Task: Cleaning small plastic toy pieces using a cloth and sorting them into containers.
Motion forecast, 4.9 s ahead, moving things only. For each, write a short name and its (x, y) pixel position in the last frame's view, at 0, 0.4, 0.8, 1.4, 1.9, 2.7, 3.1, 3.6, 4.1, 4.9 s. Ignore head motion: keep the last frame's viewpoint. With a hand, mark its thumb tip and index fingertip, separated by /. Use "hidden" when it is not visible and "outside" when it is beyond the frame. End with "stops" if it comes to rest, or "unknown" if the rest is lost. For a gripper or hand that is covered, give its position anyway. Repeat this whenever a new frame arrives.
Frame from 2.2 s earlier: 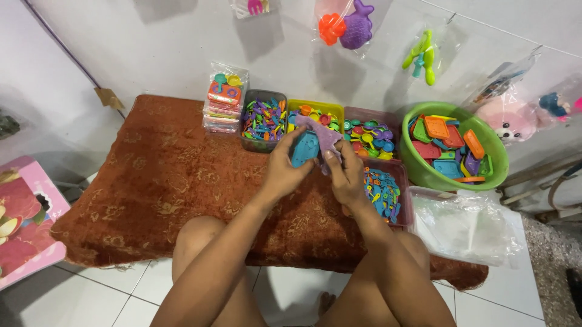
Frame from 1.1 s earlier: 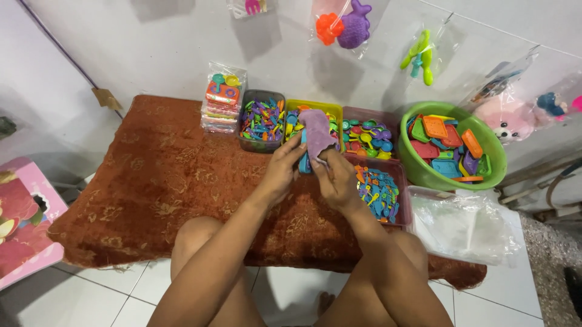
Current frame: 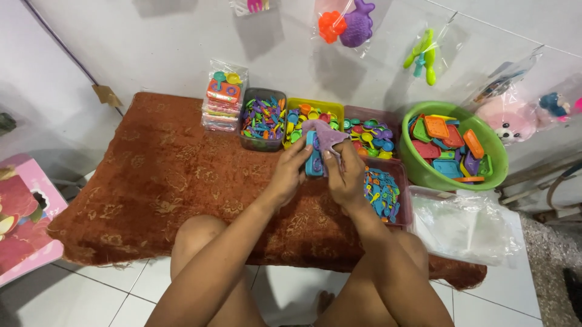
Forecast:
blue toy stove: (314, 154) (306, 155) (299, 154) (302, 152) (300, 151) (291, 152) (299, 160) (300, 153) (300, 148) (309, 147)
purple cloth: (326, 136) (315, 133) (309, 136) (329, 140) (310, 160) (308, 147) (309, 146) (316, 147) (315, 140) (327, 143)
left hand: (311, 146)/(314, 132) (303, 136)/(308, 129) (294, 136)/(303, 131) (289, 132)/(302, 142) (297, 134)/(299, 129) (280, 129)/(293, 143) (293, 136)/(301, 137) (295, 138)/(304, 136) (295, 136)/(300, 126) (321, 155)/(310, 128)
right hand: (327, 152)/(329, 163) (313, 158)/(317, 168) (309, 163)/(314, 172) (345, 143)/(342, 150) (309, 160)/(316, 169) (303, 164)/(308, 173) (305, 160)/(309, 165) (314, 153)/(320, 160) (312, 157)/(317, 163) (329, 149)/(332, 156)

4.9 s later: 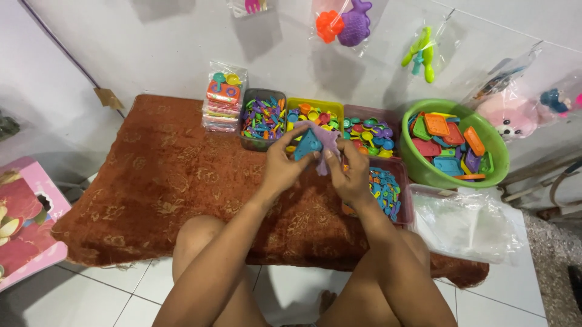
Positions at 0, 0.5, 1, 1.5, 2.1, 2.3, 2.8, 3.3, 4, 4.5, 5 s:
blue toy stove: (307, 146) (309, 154) (303, 154) (292, 146) (282, 141) (282, 144) (290, 146) (302, 148) (304, 153) (309, 154) (307, 163)
purple cloth: (326, 143) (324, 142) (311, 137) (303, 141) (298, 141) (299, 142) (311, 141) (321, 137) (319, 133) (325, 136) (318, 139)
left hand: (320, 155)/(308, 127) (321, 157)/(313, 130) (307, 143)/(302, 127) (289, 127)/(283, 130) (271, 130)/(277, 132) (268, 134)/(276, 132) (277, 138)/(280, 129) (293, 141)/(298, 127) (304, 146)/(309, 135) (307, 144)/(314, 140) (310, 143)/(318, 149)
right hand: (327, 148)/(331, 155) (324, 152)/(328, 156) (312, 161)/(318, 165) (305, 168)/(309, 171) (303, 170)/(305, 173) (303, 169)/(305, 173) (307, 163)/(312, 166) (315, 157)/(320, 160) (313, 158)/(318, 164) (321, 149)/(322, 158) (311, 154)/(314, 163)

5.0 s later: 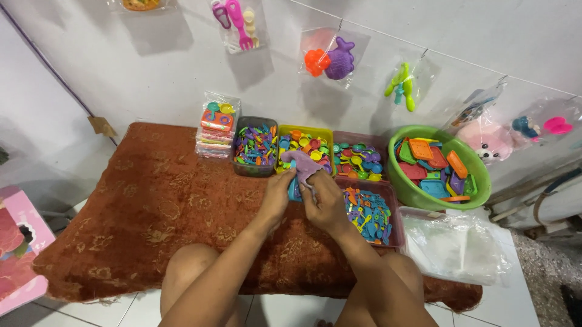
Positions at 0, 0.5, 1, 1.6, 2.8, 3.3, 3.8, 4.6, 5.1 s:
blue toy stove: (295, 188) (284, 182) (283, 183) (270, 175) (292, 191) (276, 174) (290, 180) (296, 181) (273, 166)
purple cloth: (305, 165) (294, 166) (292, 167) (282, 172) (303, 173) (293, 169) (304, 163) (310, 163) (293, 165)
left hand: (297, 169)/(305, 175) (284, 160)/(295, 170) (278, 164)/(283, 161) (263, 157)/(269, 158) (287, 171)/(292, 180) (266, 164)/(269, 158) (286, 170)/(295, 162) (294, 171)/(303, 170) (263, 154)/(265, 142)
right hand: (298, 180)/(301, 188) (295, 191)/(298, 196) (289, 194)/(293, 201) (281, 203)/(285, 208) (299, 182)/(301, 187) (288, 197)/(292, 203) (300, 182)/(303, 189) (305, 181)/(308, 187) (294, 195)/(298, 200)

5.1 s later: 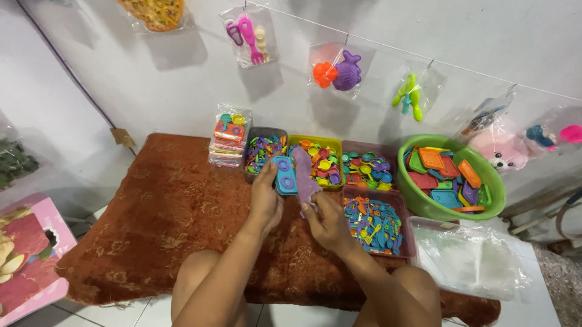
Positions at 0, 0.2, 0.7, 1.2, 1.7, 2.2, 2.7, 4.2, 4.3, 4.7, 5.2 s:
blue toy stove: (285, 175) (281, 176) (291, 176) (305, 181) (301, 189) (304, 189) (308, 192) (314, 199) (314, 197) (315, 197) (310, 197)
purple cloth: (304, 174) (299, 177) (308, 174) (324, 181) (318, 174) (320, 175) (321, 179) (323, 194) (323, 194) (323, 199) (319, 183)
left hand: (274, 164)/(277, 152) (270, 165)/(269, 156) (292, 169)/(279, 167) (296, 167)/(301, 178) (298, 170)/(304, 182) (303, 175)/(307, 178) (307, 179)/(309, 171) (314, 180)/(318, 174) (314, 184)/(315, 177) (314, 185)/(315, 179) (307, 182)/(314, 184)
right hand: (304, 204)/(308, 208) (296, 209)/(301, 214) (308, 195)/(307, 201) (316, 192)/(325, 194) (308, 199)/(311, 203) (312, 194)/(315, 199) (317, 190)/(320, 194) (327, 189)/(324, 183) (327, 188)/(324, 183) (327, 188)/(322, 185) (316, 195)/(309, 190)

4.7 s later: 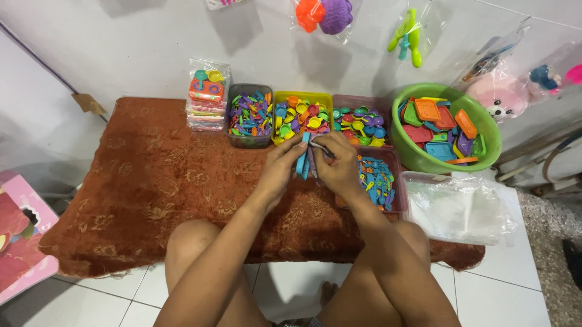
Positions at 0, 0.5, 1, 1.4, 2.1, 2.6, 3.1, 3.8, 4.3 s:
blue toy stove: (304, 157) (298, 157) (299, 157) (299, 158) (294, 147) stops
purple cloth: (312, 159) (307, 142) (307, 152) (307, 174) (303, 146) (297, 150) (304, 173) (298, 184) (303, 154)
left hand: (302, 144)/(303, 137) (294, 141)/(302, 143) (294, 140)/(304, 150) (300, 142)/(310, 152) (287, 135)/(296, 148) (289, 138)/(298, 146) (284, 134)/(295, 136) (289, 139)/(299, 137) (289, 135)/(298, 145)
right hand: (316, 146)/(310, 143) (304, 154)/(297, 150) (310, 149)/(302, 145) (306, 154)/(300, 150) (296, 160)/(288, 156) (297, 156)/(290, 152) (308, 151)/(301, 144) (296, 159)/(296, 158) (302, 159)/(297, 144)

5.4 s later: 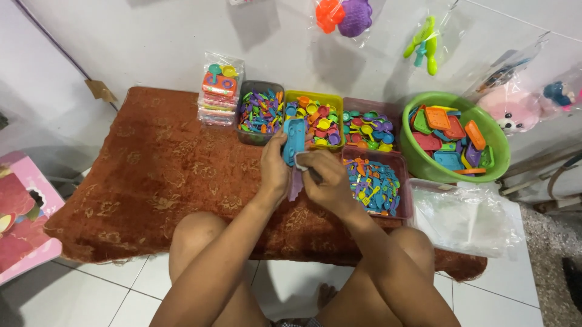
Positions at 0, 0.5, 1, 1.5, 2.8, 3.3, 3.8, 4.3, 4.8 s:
blue toy stove: (295, 142) (297, 144) (309, 147) (313, 149) (296, 146) (288, 139) (283, 141) (286, 139) (288, 138)
purple cloth: (297, 177) (296, 181) (312, 178) (317, 178) (301, 172) (299, 158) (296, 169) (301, 162) (298, 183)
left hand: (284, 135)/(289, 121) (291, 138)/(295, 124) (302, 139)/(309, 148) (318, 142)/(327, 150) (287, 136)/(295, 128) (277, 134)/(281, 120) (268, 123)/(278, 111) (273, 132)/(280, 113) (275, 134)/(283, 114)
right hand: (305, 165)/(295, 163) (303, 163)/(296, 161) (315, 154)/(314, 149) (320, 150)/(325, 145) (307, 155)/(302, 152) (296, 162)/(294, 155) (304, 157)/(306, 149) (302, 160)/(296, 156) (291, 166)/(290, 160)

